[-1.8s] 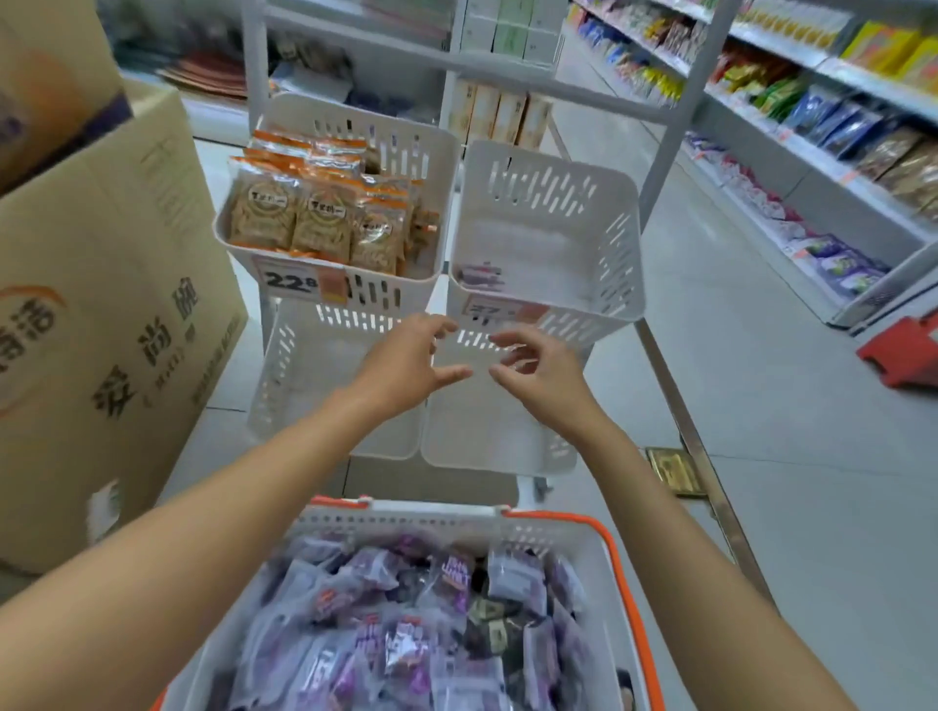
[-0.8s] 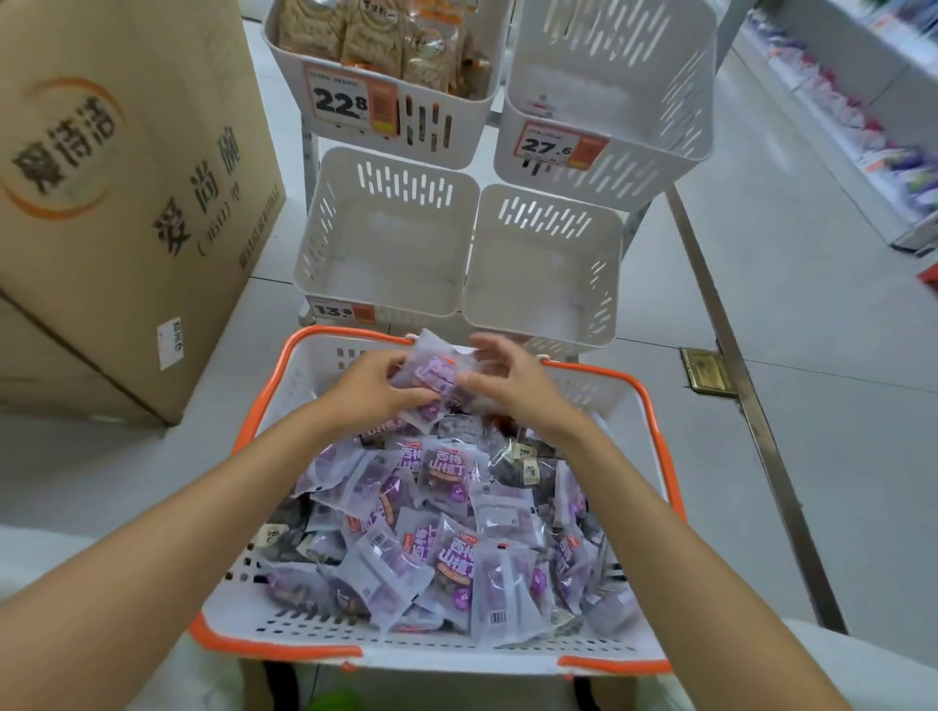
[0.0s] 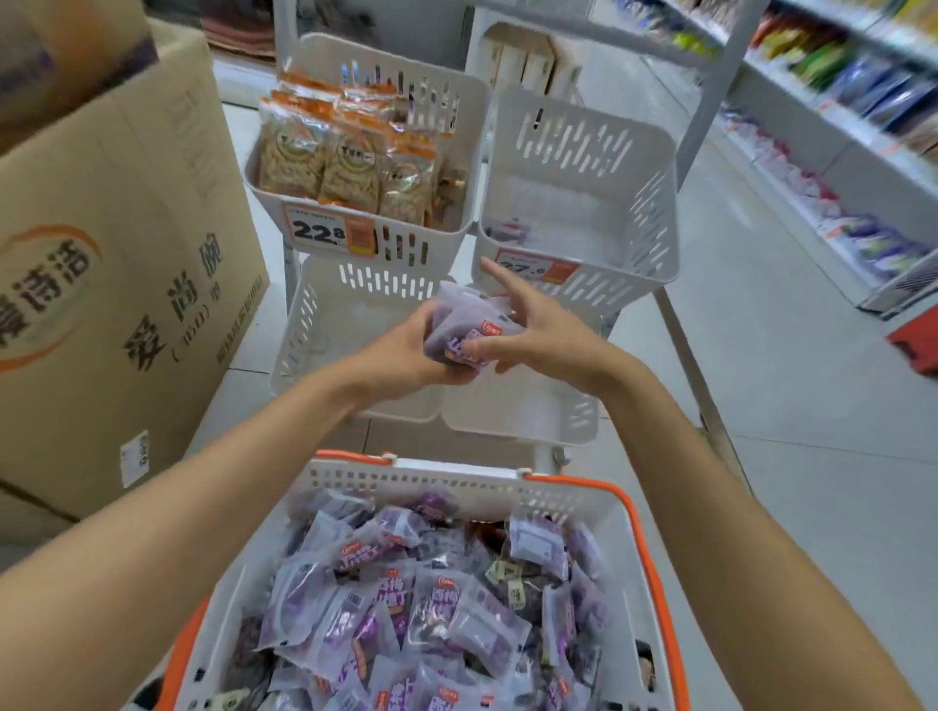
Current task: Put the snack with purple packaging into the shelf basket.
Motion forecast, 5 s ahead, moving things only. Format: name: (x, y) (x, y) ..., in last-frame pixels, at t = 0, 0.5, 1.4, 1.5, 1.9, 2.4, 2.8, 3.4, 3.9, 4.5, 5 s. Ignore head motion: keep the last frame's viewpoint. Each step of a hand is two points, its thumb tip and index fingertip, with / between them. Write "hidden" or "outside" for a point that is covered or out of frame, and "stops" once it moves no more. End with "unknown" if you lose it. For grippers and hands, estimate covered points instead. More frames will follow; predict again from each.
bunch of purple snack packets: (467, 327) (537, 191) (508, 215) stops
bunch of purple snack packets: hidden hidden hidden hidden (525, 540) (409, 542) (423, 524) (422, 496) (445, 408) (564, 154) (514, 189)
left hand: (473, 384)/(468, 320) (531, 248)/(495, 170) (515, 273)/(488, 205) (509, 326)/(484, 267) (427, 526)/(417, 478) (423, 558)/(419, 535) (393, 543)/(370, 510) (423, 544)/(412, 484) (452, 449)/(435, 389) (538, 247)/(519, 150) (519, 257)/(491, 159)
right hand: (465, 352)/(469, 271) (534, 198)/(541, 169) (536, 249)/(549, 211) (538, 324)/(537, 302) (520, 553)/(521, 529) (449, 616)/(458, 559) (459, 528)/(434, 514) (410, 493)/(451, 479) (448, 405)/(452, 383) (566, 155)/(580, 127) (509, 187)/(516, 165)

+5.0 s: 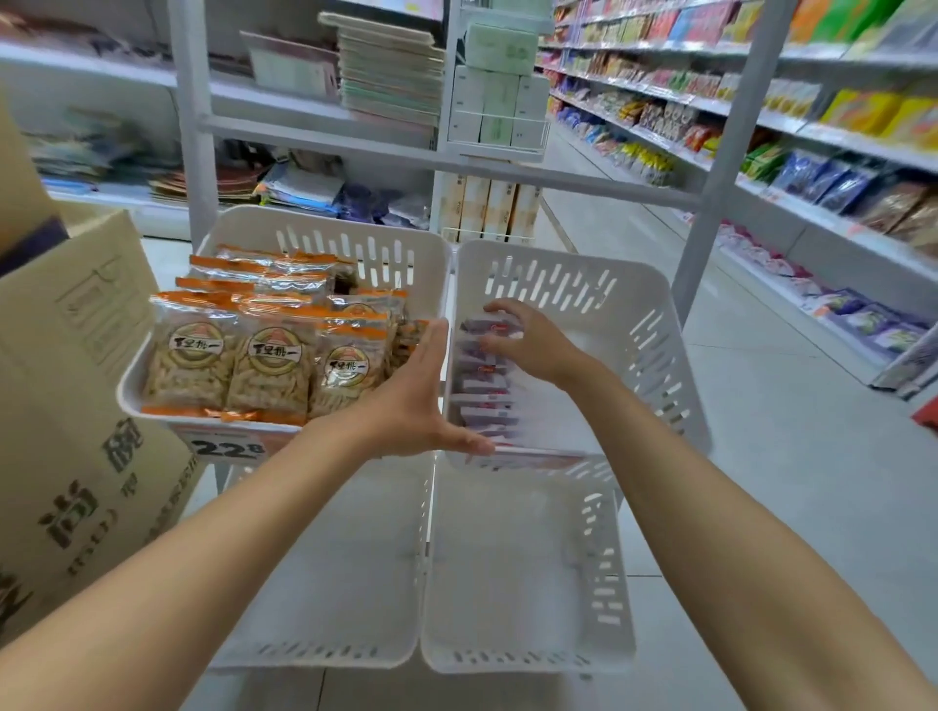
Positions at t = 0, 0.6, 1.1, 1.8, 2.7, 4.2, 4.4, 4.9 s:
bunch of purple snack packets: hidden hidden outside outside (504, 477) (491, 308) stops
left hand: (502, 449)/(455, 315) (468, 571)/(447, 485) outside outside (527, 587)/(477, 432) (514, 388)/(461, 289) (495, 402)/(454, 330) outside
right hand: (481, 339)/(487, 309) (513, 564)/(499, 511) outside outside (505, 543)/(521, 468) (474, 307)/(525, 273) (476, 356)/(515, 310) outside

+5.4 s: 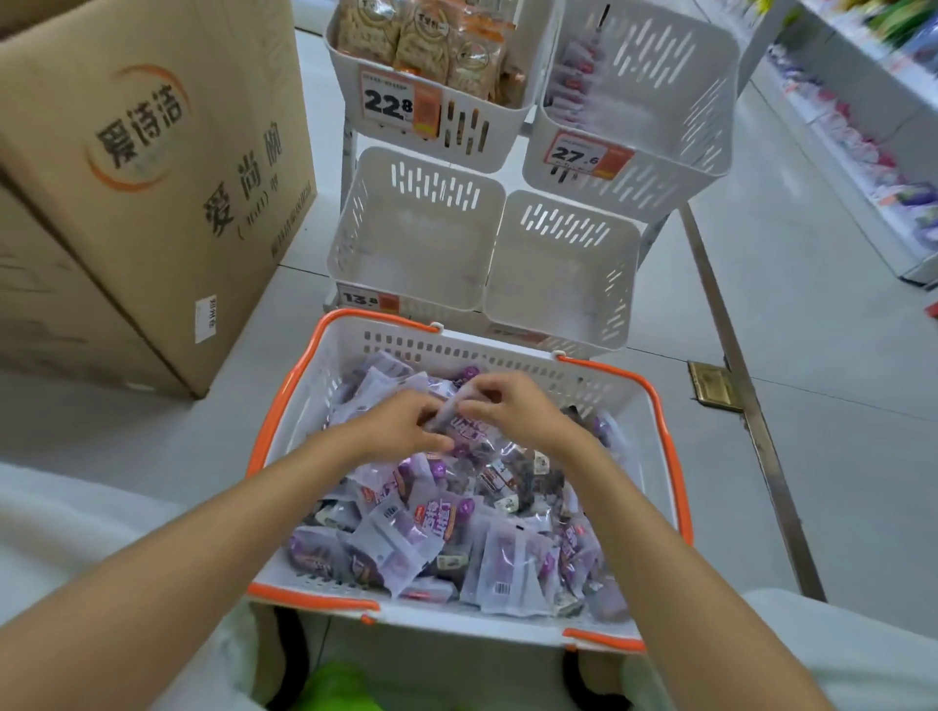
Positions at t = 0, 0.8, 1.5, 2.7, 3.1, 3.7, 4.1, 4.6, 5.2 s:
bunch of purple snack packets: (457, 412) (506, 307) (665, 87) (610, 134) hidden hidden hidden hidden hidden
bunch of purple snack packets: hidden hidden hidden hidden hidden (354, 343) (397, 344) (570, 164) (629, 108)
left hand: (453, 448)/(451, 439) (505, 355)/(500, 323) (620, 139)/(623, 71) (601, 173)/(592, 150) (401, 347)/(399, 333) (354, 323)/(362, 339) (395, 325)/(384, 322) (560, 241)/(548, 168) (600, 144)/(583, 70)
right hand: (461, 410)/(458, 416) (518, 330)/(529, 312) (666, 85)/(671, 68) (622, 151)/(618, 137) (451, 418)/(453, 382) (425, 386)/(413, 345) (434, 363)/(439, 359) (555, 209)/(563, 161) (619, 135)/(626, 118)

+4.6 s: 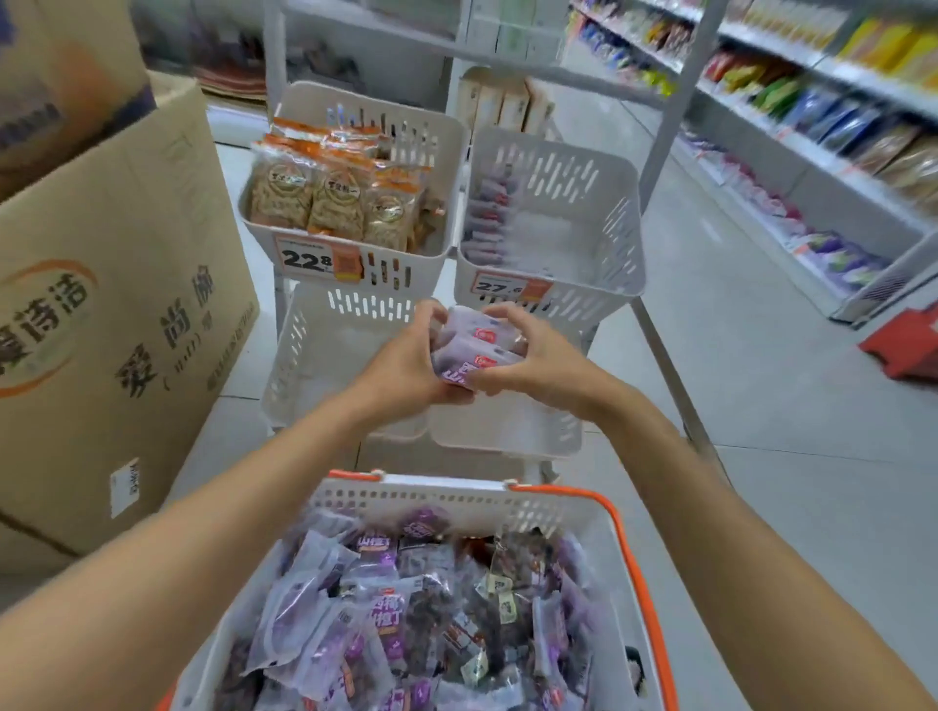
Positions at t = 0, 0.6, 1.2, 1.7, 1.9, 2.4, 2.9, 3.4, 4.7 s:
bunch of purple snack packets: (473, 347) (537, 250) (536, 258) (525, 264) stops
bunch of purple snack packets: hidden hidden hidden hidden hidden (310, 547) (308, 525) (269, 521) (544, 228)
left hand: (481, 403)/(462, 327) (514, 286)/(491, 213) (515, 281)/(492, 215) (517, 280)/(494, 220) (505, 308)/(485, 266) (329, 549)/(312, 520) (332, 542)/(336, 530) (306, 514)/(312, 512) (523, 267)/(503, 195)
right hand: (468, 381)/(473, 325) (535, 266)/(541, 245) (524, 268)/(524, 249) (522, 253)/(528, 238) (521, 283)/(525, 259) (389, 605)/(394, 577) (361, 545)/(369, 507) (388, 520)/(379, 537) (543, 240)/(550, 224)

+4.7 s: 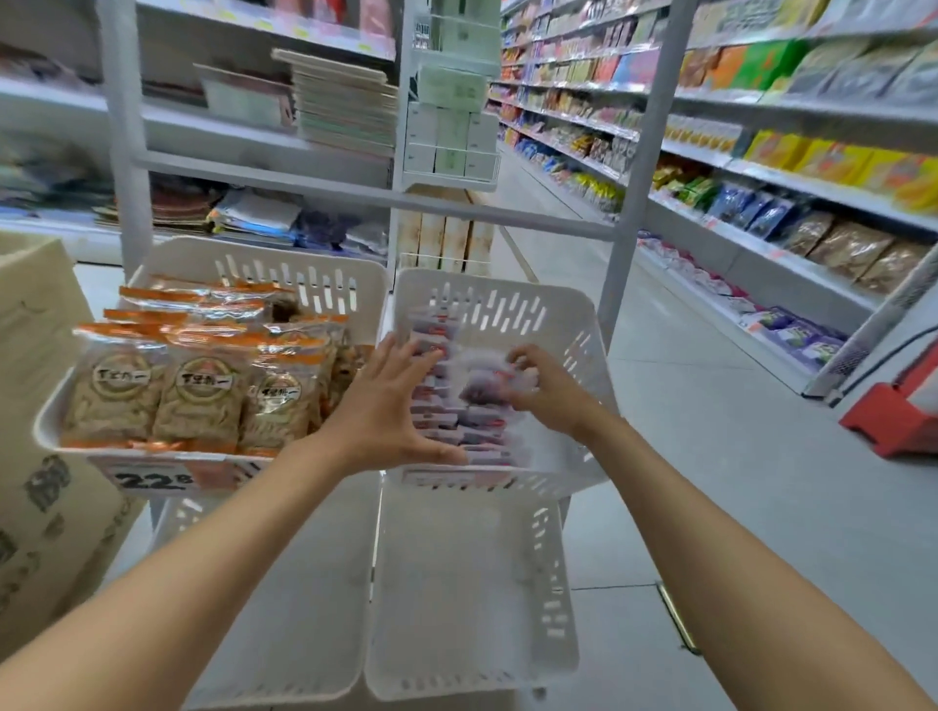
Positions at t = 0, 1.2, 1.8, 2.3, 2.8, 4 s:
bunch of purple snack packets: (495, 384) (475, 396) stops
bunch of purple snack packets: hidden outside outside outside outside (472, 358)
left hand: (469, 457)/(440, 345) outside outside outside outside (455, 400)/(414, 307)
right hand: (497, 391)/(504, 367) outside outside outside outside (478, 360)/(483, 337)

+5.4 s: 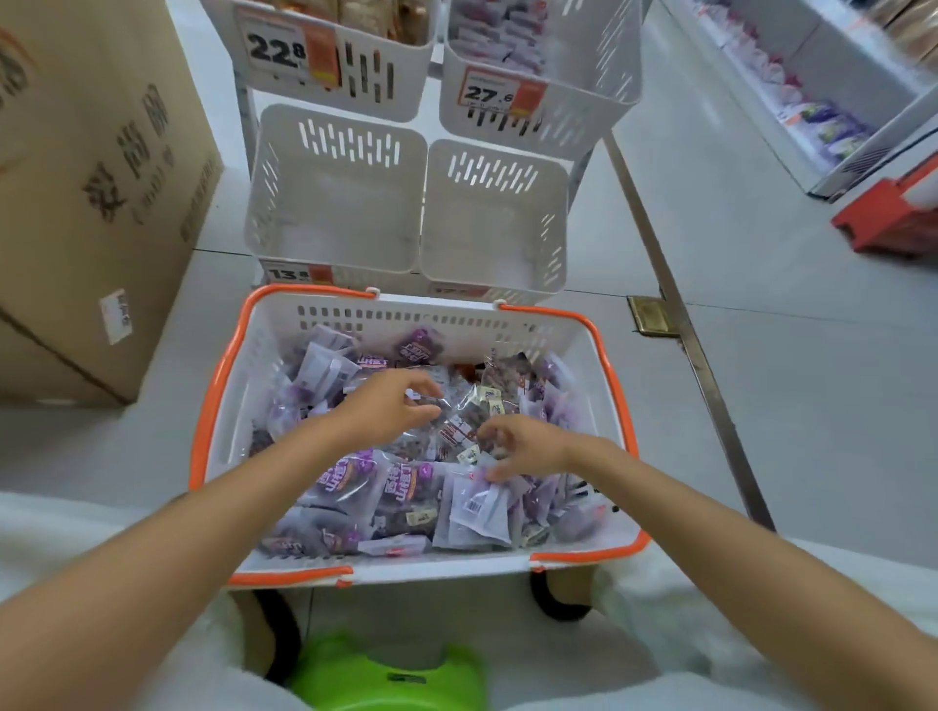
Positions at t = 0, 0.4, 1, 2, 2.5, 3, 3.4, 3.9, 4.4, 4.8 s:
bunch of purple snack packets: (479, 501) (452, 431) (455, 386) (457, 298) outside outside outside outside stops
left hand: (437, 411)/(441, 399) (433, 451)/(470, 402) (460, 379)/(458, 376) (460, 335)/(442, 293) (538, 65)/outside (510, 18)/outside (504, 18)/outside (500, 10)/outside (454, 172)/(447, 148) (329, 339)/(319, 319)
right hand: (483, 476)/(481, 447) (457, 417)/(468, 424) (452, 371)/(451, 388) (450, 322)/(469, 288) (533, 35)/outside outside outside (505, 15)/outside (488, 207)/(488, 174) (373, 404)/(375, 365)

